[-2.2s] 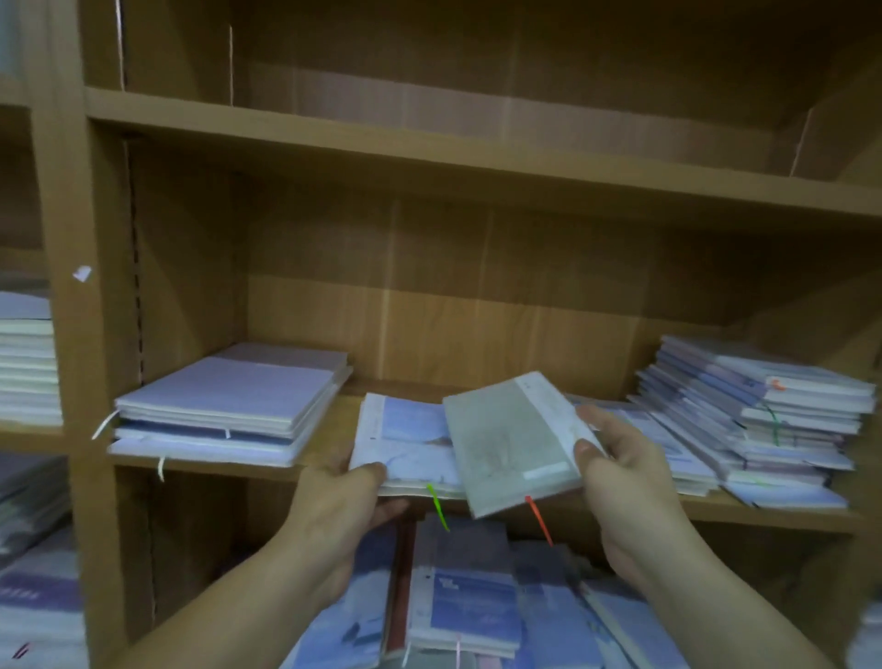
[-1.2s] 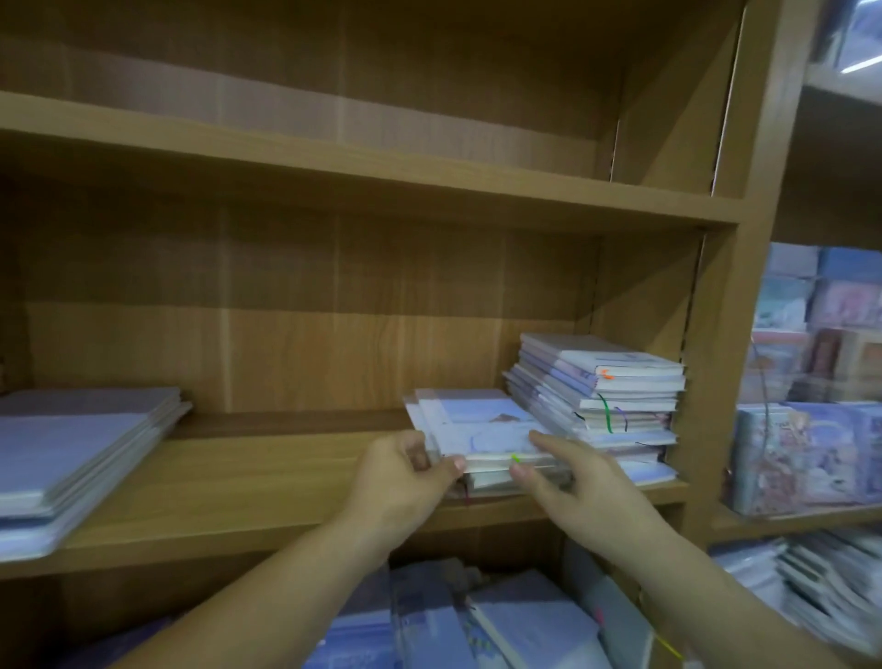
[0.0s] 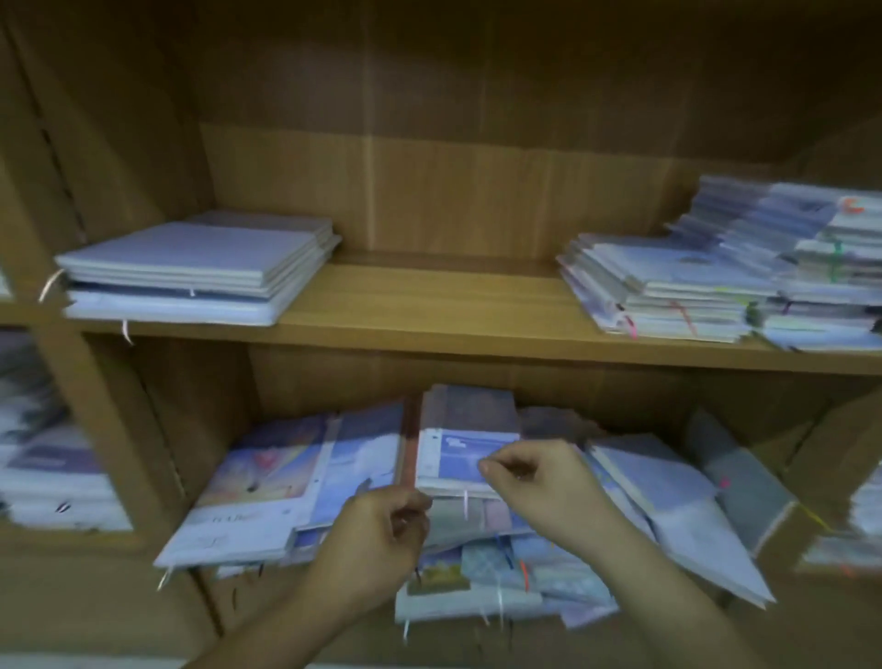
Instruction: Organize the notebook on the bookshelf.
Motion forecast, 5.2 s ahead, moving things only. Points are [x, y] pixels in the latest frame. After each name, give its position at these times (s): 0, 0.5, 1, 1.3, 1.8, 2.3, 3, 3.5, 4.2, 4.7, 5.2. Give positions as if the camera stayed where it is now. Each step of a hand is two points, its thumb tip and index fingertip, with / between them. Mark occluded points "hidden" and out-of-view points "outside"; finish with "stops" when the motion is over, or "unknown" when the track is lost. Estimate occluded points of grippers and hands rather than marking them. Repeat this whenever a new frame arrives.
bundle of blue seascape notebooks: [469, 441] [476, 447] [495, 476] [512, 478] [456, 487] [498, 467] [441, 448] [439, 480] [498, 544] [494, 563] [439, 502]
blue notebook with white cloud: [356, 466] [356, 466] [356, 466] [356, 466] [356, 466] [357, 456] [486, 478] [483, 477] [525, 474] [485, 556] [449, 583]
red notebook: [409, 441] [409, 441] [409, 441] [409, 441] [409, 441] [409, 441] [409, 441] [357, 454] [456, 469] [484, 484] [500, 511]
left hand: [421, 521]/[437, 514] [409, 465]/[409, 475] [451, 482]/[456, 472] [456, 513]/[446, 473] [345, 491]/[345, 487] [349, 505]/[353, 471] [456, 521]/[460, 483] [370, 498]/[371, 481] [428, 496]/[436, 468] [452, 511]/[439, 484] [441, 535]/[413, 462]
right hand: [483, 467]/[494, 494] [480, 455]/[511, 446] [522, 474]/[531, 471] [521, 490]/[540, 466] [458, 476]/[480, 424] [512, 468]/[511, 439] [495, 483]/[523, 447] [490, 479]/[510, 453] [500, 470]/[542, 442] [521, 496]/[517, 481] [529, 541]/[553, 470]

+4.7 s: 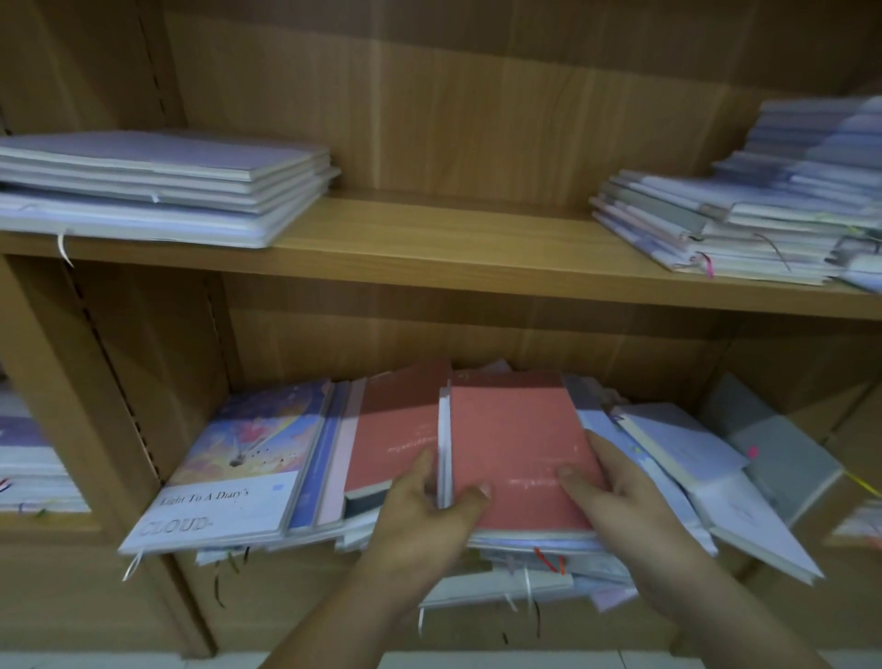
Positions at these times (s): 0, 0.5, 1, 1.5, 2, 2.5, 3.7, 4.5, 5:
bundle of blue seascape notebooks: [517, 541] [461, 489] [439, 472] [556, 364] [851, 179] [779, 190] hidden hidden hidden
blue notebook with white cloud: [524, 534] [493, 569] [569, 663] [768, 645] [851, 175] [779, 175] hidden hidden hidden
red notebook: [517, 452] [548, 478] [552, 464] [662, 374] [759, 138] [734, 162] [735, 146] stops
red notebook: [397, 430] [397, 430] [397, 430] [397, 430] [397, 430] [397, 430] [397, 430] [487, 447] [513, 450]
grey-green notebook with pink sticker: [415, 501] [415, 501] [415, 501] [415, 501] [415, 501] [415, 501] [415, 501] [415, 501] [426, 458]
left hand: [486, 482]/[465, 453] [490, 510]/[449, 422] [488, 560]/[422, 431] [782, 593]/[545, 306] outside/[826, 27] [787, 173]/[715, 146] [439, 485]/[445, 480] [458, 533]/[483, 482] [446, 516]/[428, 460]
right hand: [563, 466]/[559, 448] [592, 516]/[608, 434] [624, 505]/[651, 414] [866, 468]/outside outside [814, 174]/[803, 128] [483, 459]/[482, 456] [507, 450]/[522, 423] [554, 443]/[567, 445]

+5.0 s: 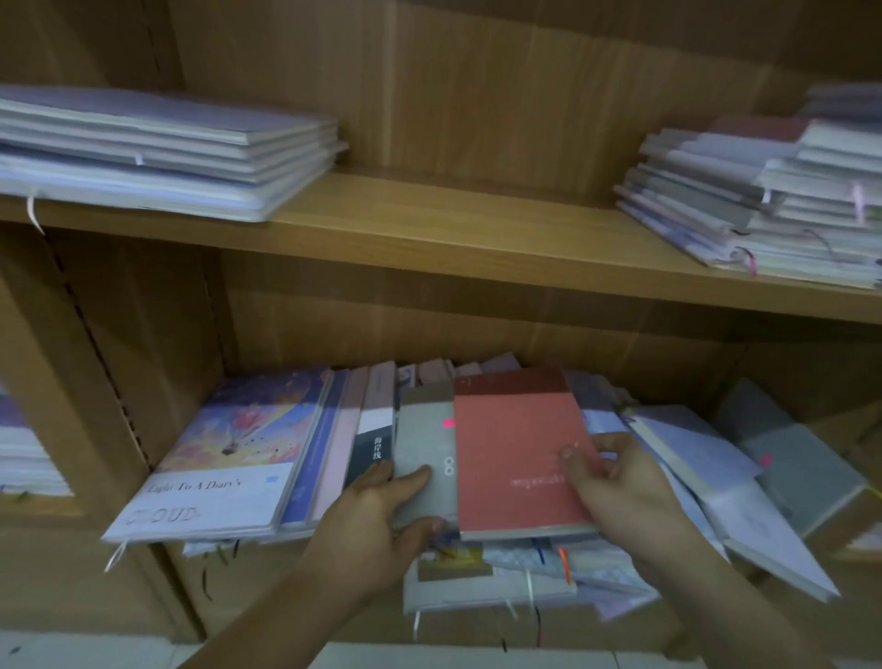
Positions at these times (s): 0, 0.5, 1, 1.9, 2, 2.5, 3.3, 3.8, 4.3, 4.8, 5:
red notebook: [524, 452] [496, 478] [574, 483] [539, 481] [533, 486] [557, 478] [559, 511] [585, 528] [873, 320] outside [846, 95]
grey-green notebook with pink sticker: [430, 455] [509, 562] [584, 583] [540, 575] [538, 585] hidden hidden [621, 372] outside outside outside
white notebook with paw print: hidden hidden [460, 447] [452, 440] [446, 448] [469, 448] [477, 437] [548, 354] outside outside outside
left hand: [449, 518]/[432, 457] [463, 483]/[433, 441] [539, 511]/[524, 450] [467, 480]/[475, 467] [494, 479]/[482, 474] [535, 519]/[507, 480] [546, 575]/[474, 457] [577, 617]/[506, 468] outside outside outside/[862, 36]
right hand: [567, 446]/[580, 448] [546, 458]/[552, 468] [602, 472]/[618, 453] [583, 475]/[600, 443] [580, 482]/[593, 448] [612, 481]/[629, 428] [599, 534]/[600, 513] [658, 563]/[717, 461] outside outside outside

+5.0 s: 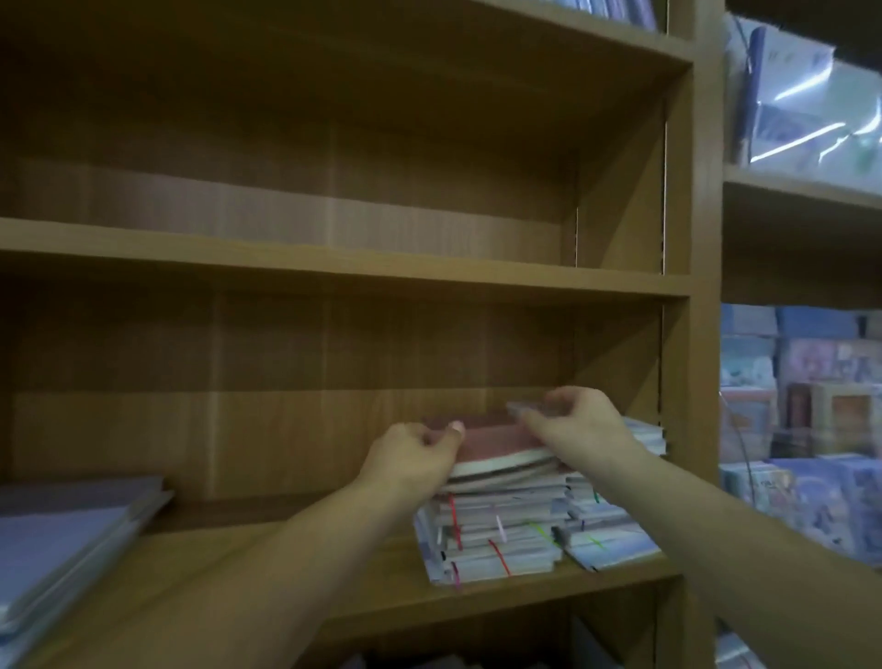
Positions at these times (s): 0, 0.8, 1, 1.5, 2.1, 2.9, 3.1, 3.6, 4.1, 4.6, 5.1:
left hand: [466, 416]/[452, 444] [411, 558]/[423, 532] outside outside outside outside outside outside outside outside outside
right hand: [517, 401]/[541, 394] [470, 568]/[462, 552] outside outside outside outside outside outside outside outside outside

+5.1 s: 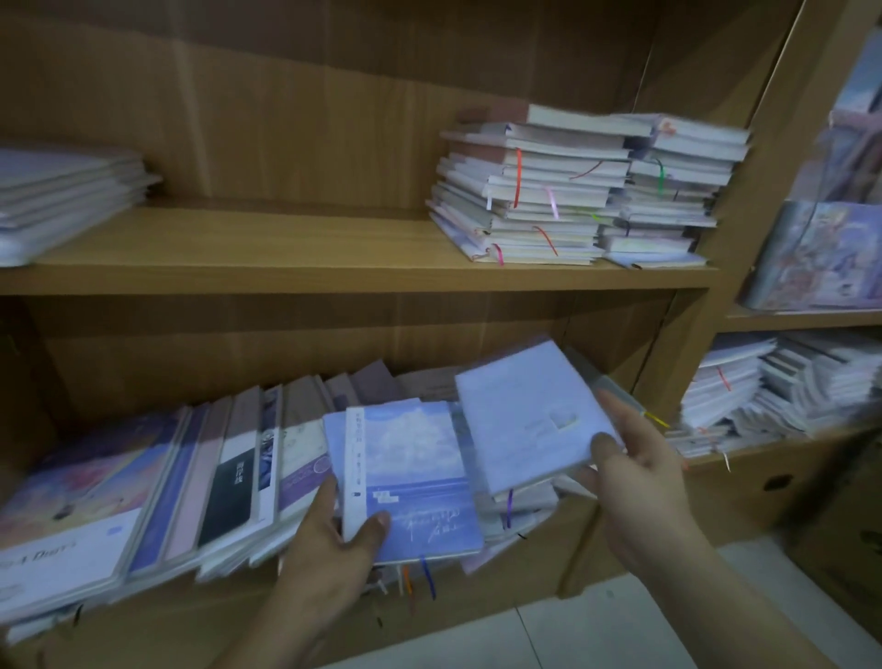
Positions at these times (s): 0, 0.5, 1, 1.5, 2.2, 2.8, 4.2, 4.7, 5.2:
blue seascape notebook: [411, 480] [362, 523] [410, 562] [409, 564] [507, 320] [619, 43] hidden hidden hidden
blue notebook with orange ribbon: [336, 441] [338, 436] [340, 431] [342, 425] [482, 71] [592, 71] hidden hidden hidden
plain pale blue notebook: [535, 418] [418, 468] [415, 473] [412, 476] [587, 267] [594, 43] [573, 77] hidden hidden
left hand: [393, 505]/[339, 462] [402, 506]/[354, 461] [400, 497]/[338, 454] [382, 504]/[340, 455] [517, 250]/[492, 148] outside/[552, 18] [392, 514]/[405, 482] [435, 491]/[416, 462] [440, 497]/[432, 479]
right hand: [595, 436]/[597, 392] [487, 471]/[473, 460] [440, 495]/[446, 498] [438, 477]/[478, 436] [851, 196]/[817, 116] outside [474, 443]/[476, 437] [498, 454]/[501, 446] [570, 494]/[564, 455]

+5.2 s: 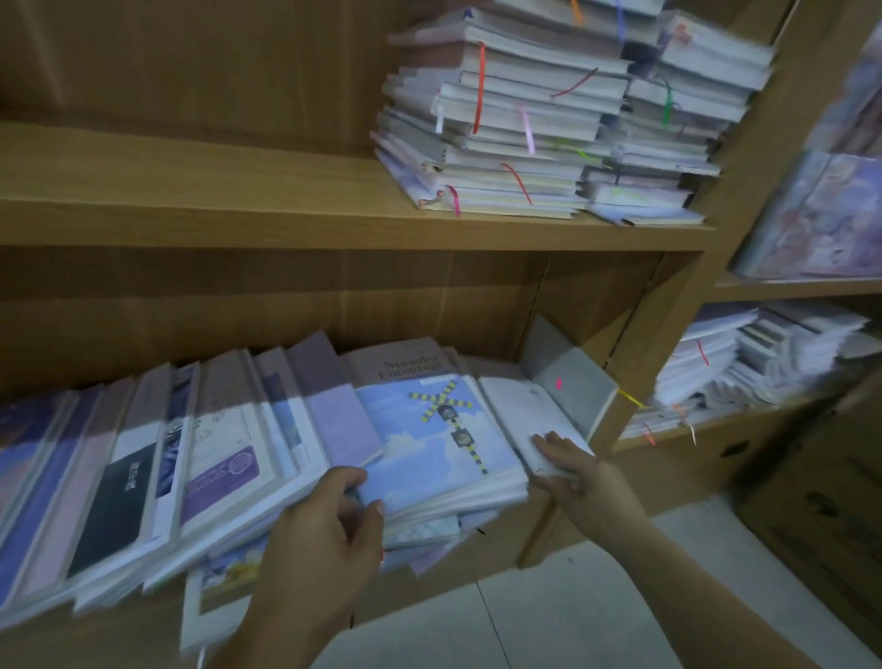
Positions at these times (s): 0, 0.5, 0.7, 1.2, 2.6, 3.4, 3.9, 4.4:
white notebook with black lettering: [535, 421] [391, 434] [404, 451] [419, 453] [346, 418] stops
grey-green notebook with yellow ribbon: [568, 378] [568, 378] [568, 378] [571, 376] [422, 448] [429, 450] [429, 452] [380, 443]
white notebook with pink picture: hidden [522, 408] [522, 408] [522, 408] [522, 408] [532, 422] [562, 403] [454, 433]
left hand: [384, 503]/[374, 483] [412, 457]/[424, 489] [398, 467]/[405, 481] [414, 477]/[415, 476] [392, 469]/[364, 422] [398, 475]/[371, 423] [397, 479]/[374, 427] [406, 473]/[385, 438]
right hand: [537, 484]/[532, 441] [419, 526]/[395, 474] [506, 431]/[498, 438] [592, 397]/[613, 383] [541, 424]/[530, 433] [542, 483]/[539, 440] [599, 442]/[594, 439] [438, 491]/[423, 458]

